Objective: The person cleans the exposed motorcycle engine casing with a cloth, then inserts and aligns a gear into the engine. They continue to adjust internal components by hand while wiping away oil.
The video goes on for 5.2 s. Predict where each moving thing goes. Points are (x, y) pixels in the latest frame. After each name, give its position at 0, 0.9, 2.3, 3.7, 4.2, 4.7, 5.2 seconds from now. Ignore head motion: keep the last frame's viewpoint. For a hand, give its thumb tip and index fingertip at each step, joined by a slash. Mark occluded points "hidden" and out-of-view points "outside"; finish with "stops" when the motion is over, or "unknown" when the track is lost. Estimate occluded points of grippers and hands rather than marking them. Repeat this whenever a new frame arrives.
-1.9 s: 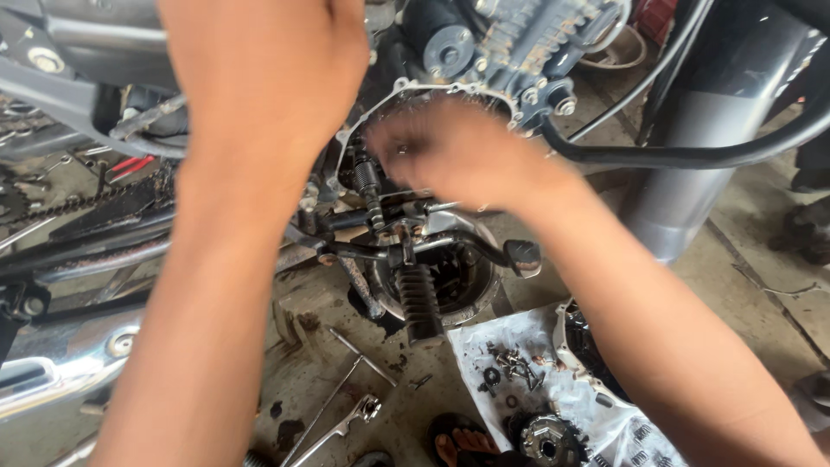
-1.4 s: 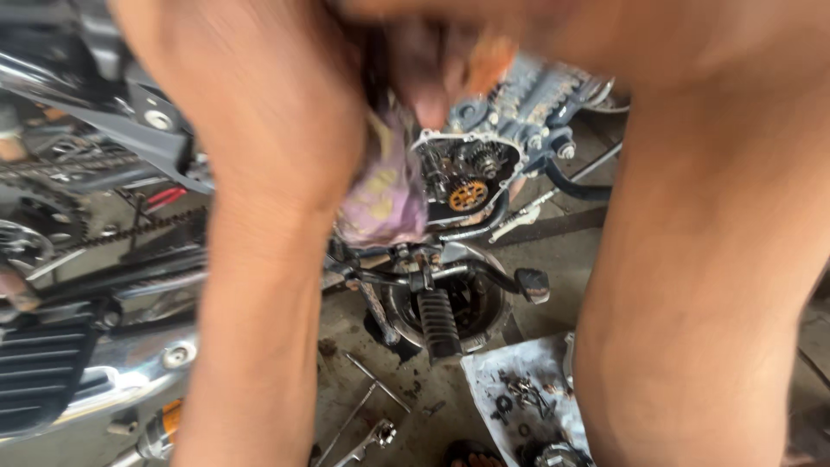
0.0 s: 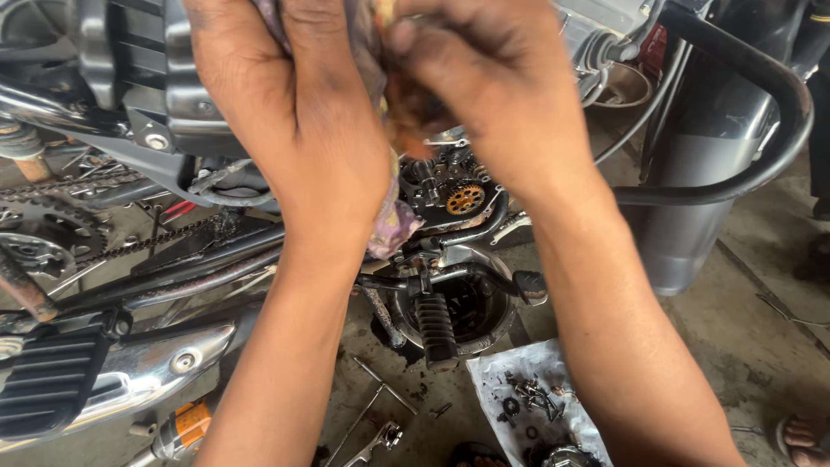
purple and orange patterned cloth: (393, 182) (461, 216) (332, 175) hidden (322, 182) (336, 179) (456, 268)
left hand: outside/(324, 7) (418, 46)/(421, 48) outside/(260, 58) unknown
right hand: (424, 30)/(408, 43) (527, 97)/(481, 58) (538, 144)/(536, 155) (520, 171)/(513, 179) (514, 173)/(507, 180) (520, 175)/(513, 187) (503, 134)/(492, 147)

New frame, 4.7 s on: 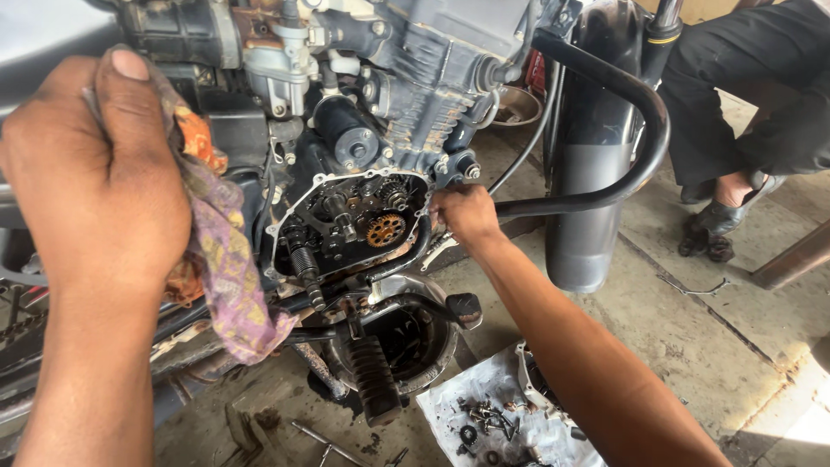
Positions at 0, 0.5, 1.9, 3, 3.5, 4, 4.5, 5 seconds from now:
purple and orange patterned cloth: (220, 233) (370, 320) (288, 278) (319, 299) (299, 300) (245, 272) stops
small metal dowel pin: hidden hidden (371, 126) (399, 115) (398, 109) (454, 190) (440, 190) (438, 193)
left hand: (121, 65)/(151, 122) (376, 68)/(368, 86) (354, 135)/(358, 113) (378, 110)/(376, 101) (338, 110)/(343, 126) (239, 104)/(232, 111) stops
right hand: (437, 198)/(432, 210) (406, 162)/(398, 176) (415, 121)/(389, 140) (395, 130)/(399, 86) (417, 130)/(415, 119) (462, 198)/(461, 190) (446, 195)/(445, 191) (441, 194)/(443, 188)

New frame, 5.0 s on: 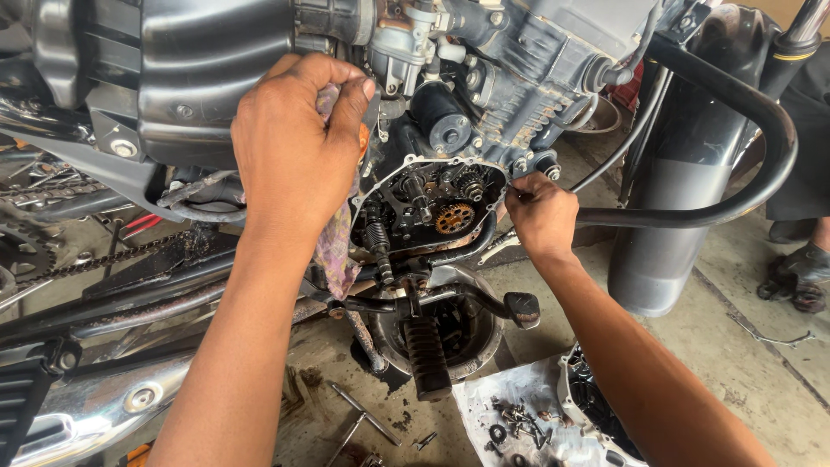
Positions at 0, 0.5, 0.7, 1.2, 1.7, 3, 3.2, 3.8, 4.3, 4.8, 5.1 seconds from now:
purple and orange patterned cloth: (337, 236) (337, 237) (335, 235) (337, 248) outside hidden hidden outside outside outside outside
metal engine clutch cover: (597, 402) (597, 402) (597, 402) (597, 402) (597, 402) (596, 421) (546, 449) (527, 447) (526, 451) (539, 446) (603, 408)
left hand: (367, 82)/(357, 89) (367, 87)/(358, 92) (362, 88)/(355, 94) (388, 91)/(363, 90) outside outside outside/(451, 445) outside outside (429, 466)/outside outside
right hand: (513, 191)/(516, 186) (515, 193)/(518, 190) (515, 194)/(516, 192) (513, 209)/(516, 210) outside outside outside outside outside outside outside

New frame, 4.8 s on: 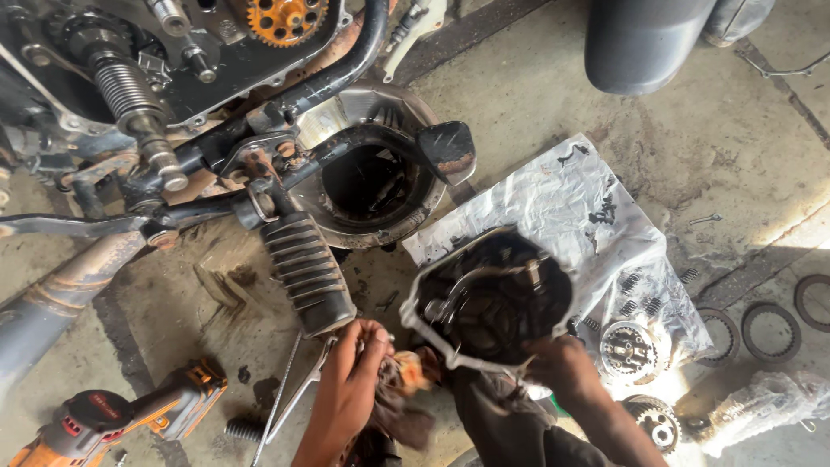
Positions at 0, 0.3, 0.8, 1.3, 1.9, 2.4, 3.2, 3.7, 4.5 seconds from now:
purple and orange patterned cloth: (399, 396) (410, 406) (413, 417) (399, 435) outside (280, 428) (240, 294) (263, 297) (263, 313)
metal engine clutch cover: (493, 302) (574, 230) (589, 196) (558, 200) stops
small metal dowel pin: (389, 339) (403, 351) (424, 365) (403, 407) (352, 422) (297, 365) hidden hidden hidden
left hand: (382, 333)/(384, 340) (392, 350)/(399, 346) (416, 369)/(417, 360) (399, 412)/(393, 407) (340, 418)/(338, 399) (281, 371)/(278, 322) (159, 184)/(176, 171) (165, 179)/(174, 175) (137, 118)/(140, 123)
right hand: (538, 346)/(526, 343) (590, 273)/(583, 269) (591, 229)/(581, 231) (578, 263)/(582, 256) (354, 453)/(314, 442) (321, 377)/(280, 366) (178, 196)/(130, 168) (276, 276)/(236, 236) (292, 296)/(278, 282)

